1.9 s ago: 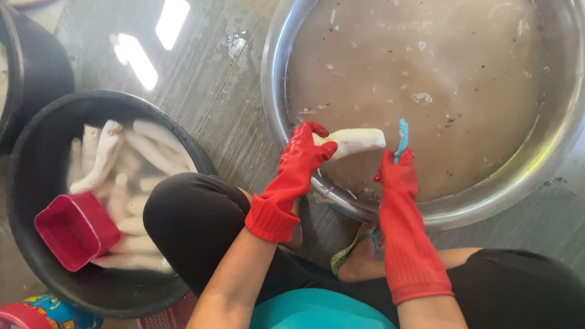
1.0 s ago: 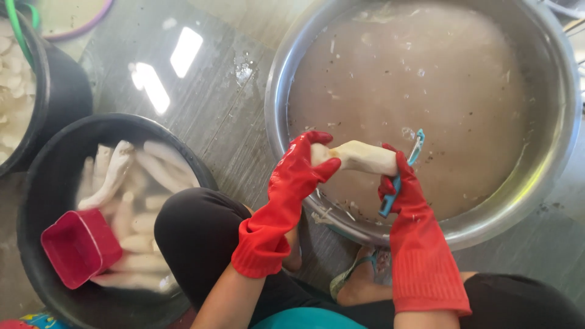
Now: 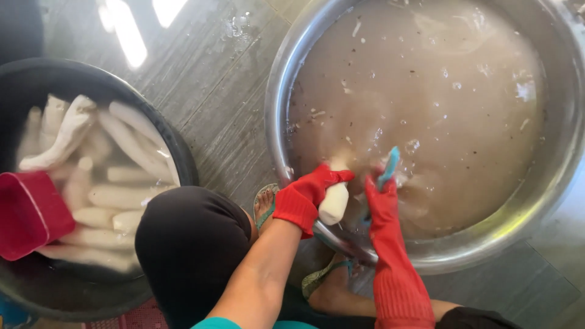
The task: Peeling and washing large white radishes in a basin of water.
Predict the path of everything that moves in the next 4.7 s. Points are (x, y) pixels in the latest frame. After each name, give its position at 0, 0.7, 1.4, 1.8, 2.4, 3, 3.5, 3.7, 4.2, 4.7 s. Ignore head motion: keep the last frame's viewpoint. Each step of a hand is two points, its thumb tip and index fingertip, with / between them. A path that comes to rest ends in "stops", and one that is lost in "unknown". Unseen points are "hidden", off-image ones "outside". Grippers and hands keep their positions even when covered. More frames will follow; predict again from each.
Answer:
blue vegetable peeler: (387, 175) (372, 183) (387, 175) (409, 177) (400, 180) (404, 187) (409, 184) (406, 174) (419, 185) (396, 217)
smooth peeled white radish: (336, 190) (345, 209) (344, 205) (345, 207) (349, 195) (355, 198) (357, 201) (360, 198) (132, 90) (127, 203)
left hand: (360, 172)/(343, 168) (376, 207)/(360, 186) (370, 211)/(361, 191) (374, 217)/(361, 186) (394, 210)/(372, 170) (404, 207)/(384, 164) (412, 214)/(395, 162) (412, 201)/(393, 151) (197, 122)/(164, 80) (118, 197)/(96, 192)
right hand: (365, 185)/(378, 171) (369, 197)/(369, 195) (380, 186)/(377, 193) (391, 187)/(387, 187) (387, 195)/(385, 201) (392, 203)/(385, 203) (394, 201)/(387, 199) (390, 188)/(387, 191) (398, 193)/(404, 185) (377, 220)/(382, 211)

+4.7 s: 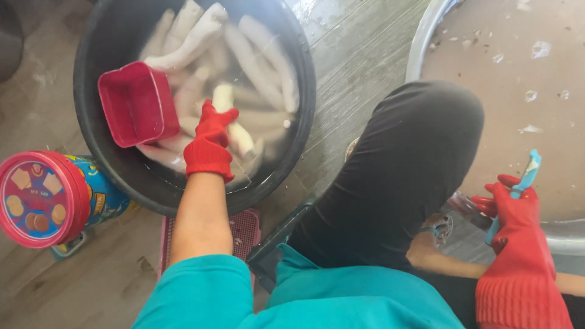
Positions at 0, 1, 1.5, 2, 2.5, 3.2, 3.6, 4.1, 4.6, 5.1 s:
blue vegetable peeler: (521, 186) (514, 179) (511, 181) (540, 177) (492, 152) (550, 150) (543, 151) (577, 151) (545, 157) (576, 158)
smooth peeled white radish: (231, 121) (220, 106) stops
crooked notched white radish: (262, 121) (223, 75) (259, 111) (216, 104) outside (539, 121) (546, 128) (548, 152) (538, 149) (542, 141)
left hand: (233, 109)/(210, 101) (253, 91)/(242, 108) (278, 124)/(276, 136) (214, 105)/(223, 114) (494, 38)/outside (558, 161)/(532, 137) (553, 170)/(521, 135) (570, 174)/(538, 164) (560, 173)/(536, 156) (533, 182)/(517, 142)
right hand: (496, 186)/(500, 179) (490, 187)/(496, 190) (489, 187)/(493, 183) (505, 189)/(511, 187) (475, 144)/(472, 147) (529, 157)/(527, 171) (531, 167)/(529, 176) (547, 159)/(548, 172) (544, 170)/(542, 185) (548, 170)/(548, 184)

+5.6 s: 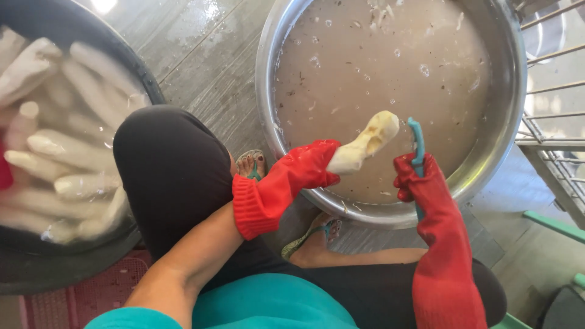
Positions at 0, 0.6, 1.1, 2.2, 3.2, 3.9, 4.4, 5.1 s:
blue vegetable peeler: (419, 155) (383, 163) (379, 158) (381, 153) (383, 160) (394, 160) (405, 144) (427, 138)
crooked notched white radish: (361, 146) (361, 138) (358, 136) (355, 143) (354, 142) (337, 137) (352, 136) (364, 141)
left hand: (341, 180)/(340, 152) (340, 168)/(336, 148) (343, 170)/(340, 152) (340, 180)/(337, 155) (333, 175)/(331, 161) (330, 178)/(327, 167) (332, 145)/(325, 148) (351, 152)/(342, 146)
right hand: (398, 162)/(398, 168) (380, 170)/(369, 186) (374, 165)/(365, 181) (380, 156)/(378, 171) (381, 168)/(375, 186) (383, 163)/(386, 171) (400, 128)/(398, 127) (422, 127)/(416, 113)

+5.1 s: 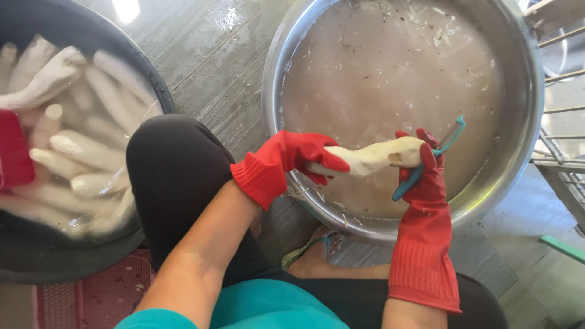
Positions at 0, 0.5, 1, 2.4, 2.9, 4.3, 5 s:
blue vegetable peeler: (431, 158) (417, 171) (391, 172) (403, 148) (385, 145) (382, 197) (425, 168)
crooked notched white radish: (366, 158) (361, 137) (336, 140) (343, 171) (338, 164) (105, 92) hidden
left hand: (350, 169)/(344, 161) (332, 98)/(323, 94) (344, 124)/(338, 122) (359, 167)/(351, 159) (345, 174)/(340, 153) (114, 128)/(109, 110) outside
right hand: (427, 147)/(421, 133) (421, 156)/(417, 144) (377, 156)/(376, 149) (388, 152)/(386, 164) (373, 155)/(372, 165) (367, 199)/(362, 200) (420, 157)/(416, 165)

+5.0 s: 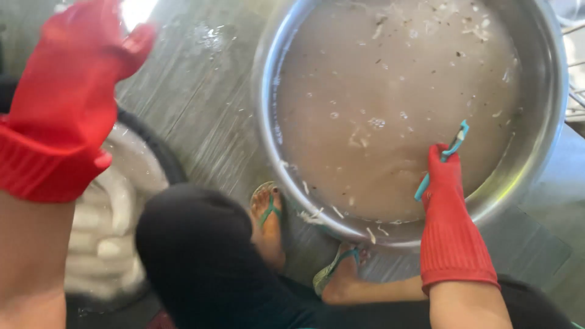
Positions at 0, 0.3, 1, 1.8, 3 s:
blue vegetable peeler: (445, 157) (484, 144) (409, 146) (368, 206) (389, 201)
speckled white radish: hidden hidden hidden (342, 188) (347, 174)
left hand: (152, 38)/(138, 4) (343, 43)/(327, 19) (355, 146)/(355, 134) (333, 159)/(324, 138) (339, 195)/(331, 158)
right hand: (437, 147)/(435, 154) (463, 143)/(471, 145) (393, 169)/(406, 170) (372, 206)/(381, 191) (388, 182)/(393, 189)

